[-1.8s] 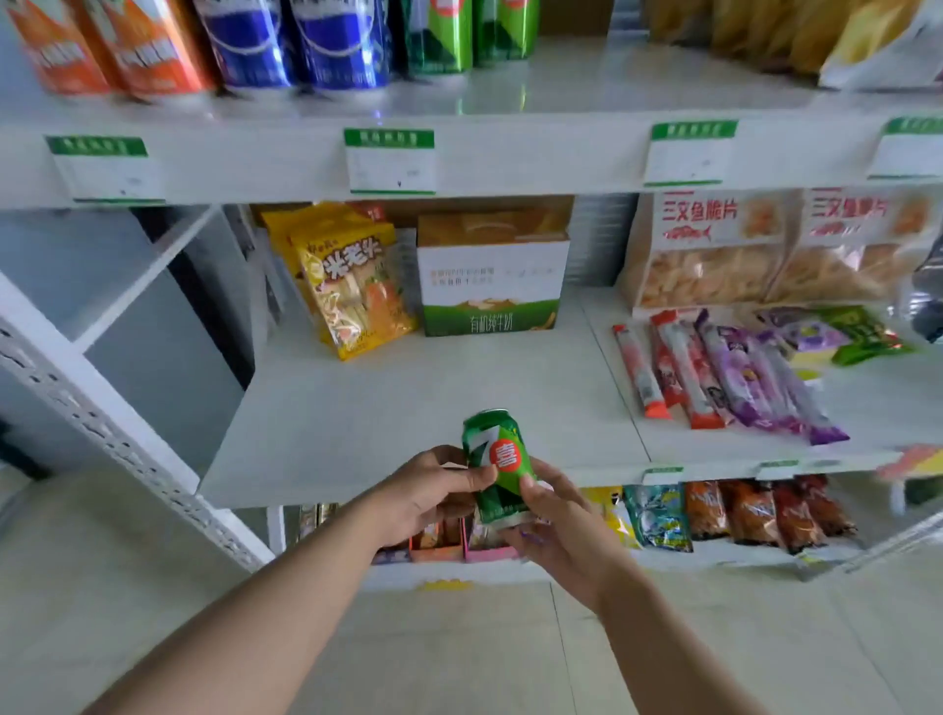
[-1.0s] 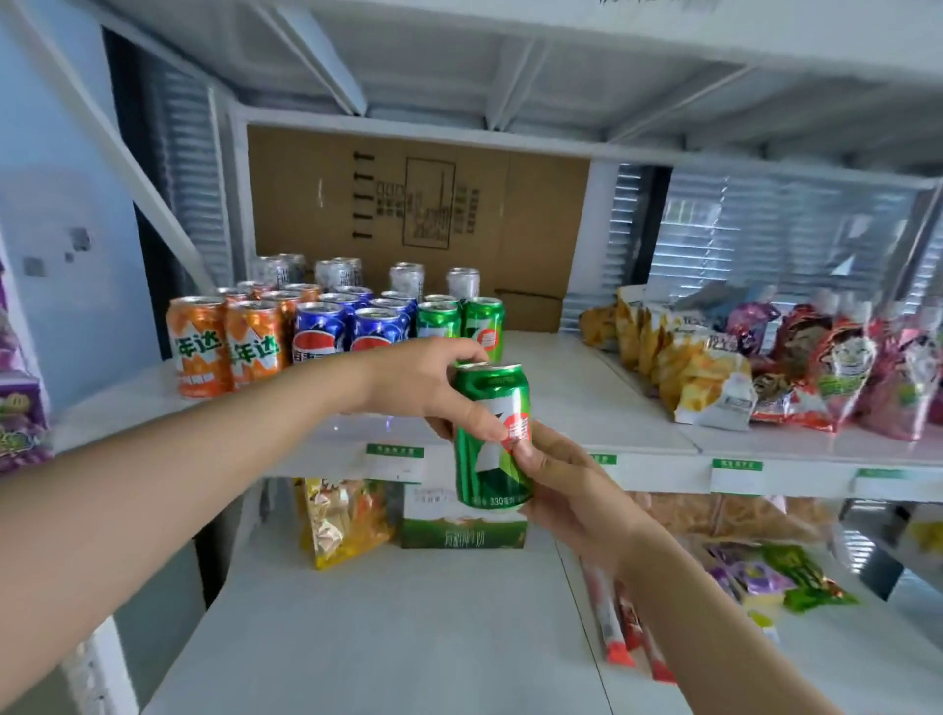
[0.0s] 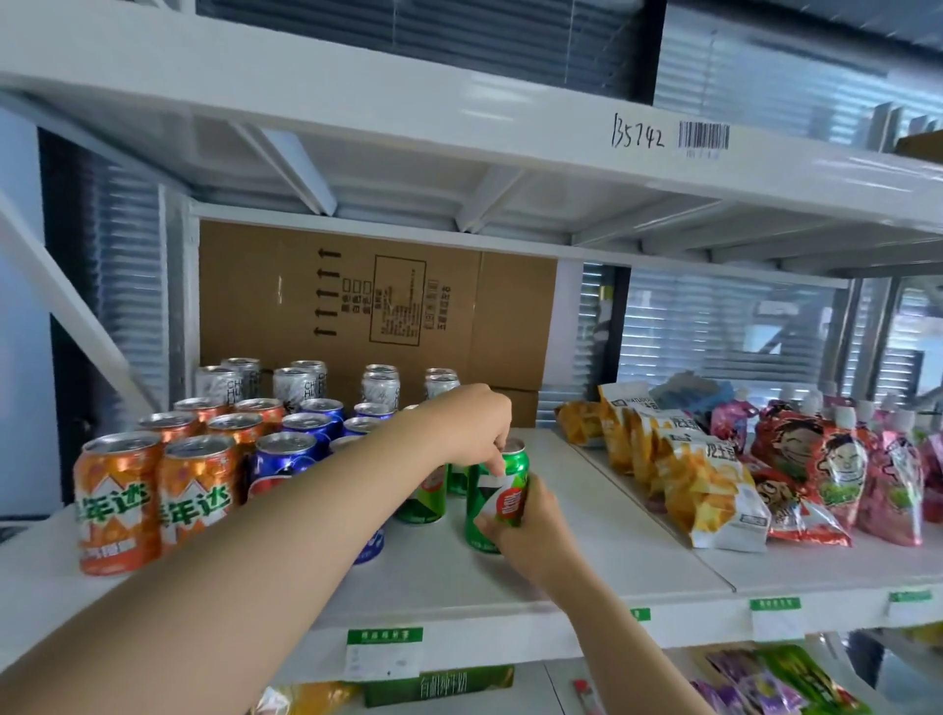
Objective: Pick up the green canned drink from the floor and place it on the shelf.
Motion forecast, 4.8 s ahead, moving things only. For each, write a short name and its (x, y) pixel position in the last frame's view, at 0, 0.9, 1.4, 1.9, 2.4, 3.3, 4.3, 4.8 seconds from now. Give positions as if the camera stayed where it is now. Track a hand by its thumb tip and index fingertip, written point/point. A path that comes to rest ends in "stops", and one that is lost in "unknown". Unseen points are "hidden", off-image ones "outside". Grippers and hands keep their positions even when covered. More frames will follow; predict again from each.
green 7-Up can: (497, 497) (476, 474) (478, 461) stops
left hand: (507, 467)/(488, 460) (485, 443)/(482, 425) (497, 435)/(490, 416) (639, 558)/(638, 567) outside outside outside outside
right hand: (477, 518)/(504, 482) (476, 499)/(494, 473) (522, 467)/(523, 458) (729, 599)/(715, 589) outside outside outside outside

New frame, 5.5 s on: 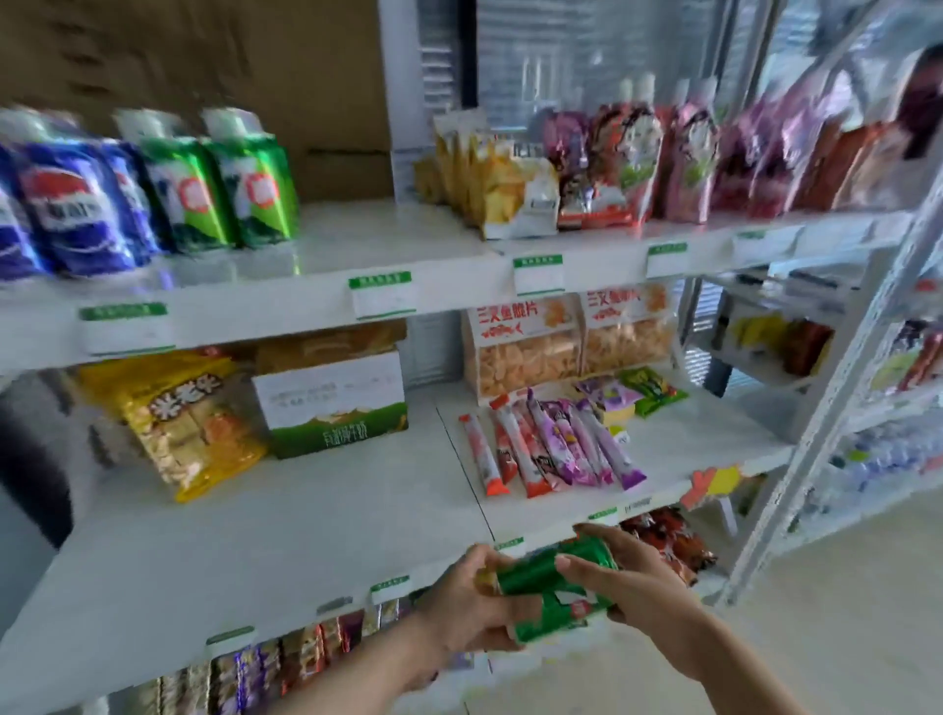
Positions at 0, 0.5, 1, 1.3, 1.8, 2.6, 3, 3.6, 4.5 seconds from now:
green 7-Up can: (554, 588) (312, 314) (131, 169) (173, 213) (174, 210) (175, 215) (170, 212) (154, 200) (209, 228)
left hand: (545, 624)/(514, 584) (307, 344)/(318, 308) (131, 146)/(146, 139) (176, 203)/(176, 174) (170, 100)/(116, 153) (133, 146)/(173, 129) (126, 148)/(170, 129) (119, 140)/(155, 124) (496, 496)/(500, 510)
right hand: (553, 562)/(564, 526) (239, 254)/(269, 226) (85, 55)/(149, 47) (173, 145)/(193, 156) (127, 185)/(195, 188) (151, 221)/(199, 179) (141, 218)/(198, 188) (181, 181)/(215, 195) (599, 498)/(589, 511)

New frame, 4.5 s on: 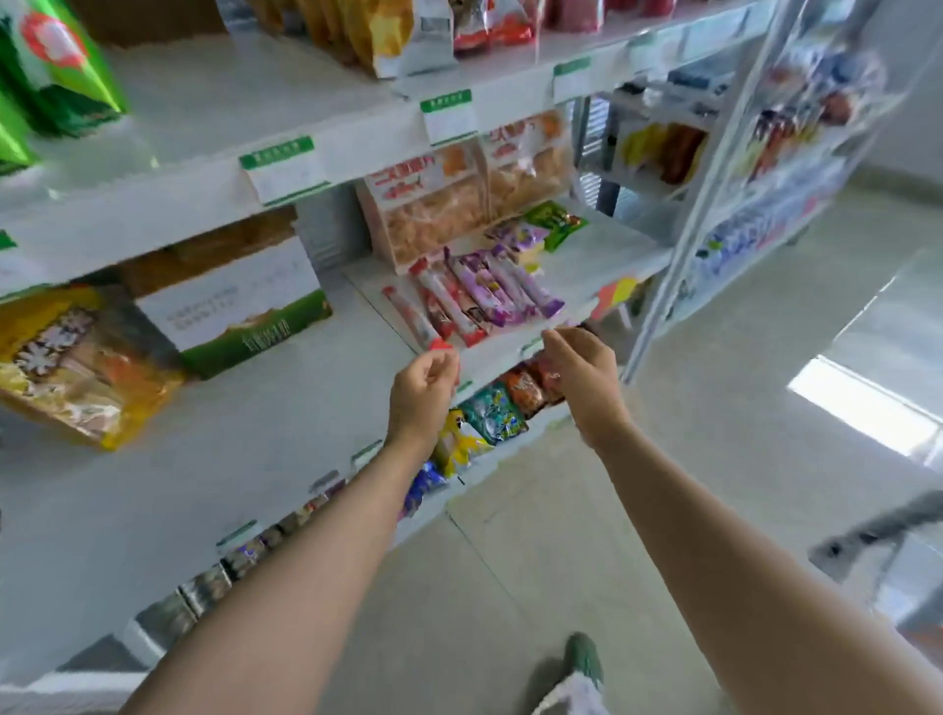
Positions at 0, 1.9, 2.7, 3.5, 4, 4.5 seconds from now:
green 7-Up can: hidden (542, 434) (554, 483) (550, 401) (261, 275) outside
left hand: (457, 353)/(463, 364) (544, 424)/(539, 425) (556, 475)/(543, 457) (570, 376)/(530, 378) (271, 201)/(233, 178) outside
right hand: (544, 332)/(538, 344) (554, 435)/(556, 427) (559, 490)/(564, 480) (571, 422)/(553, 401) (306, 295)/(266, 287) outside

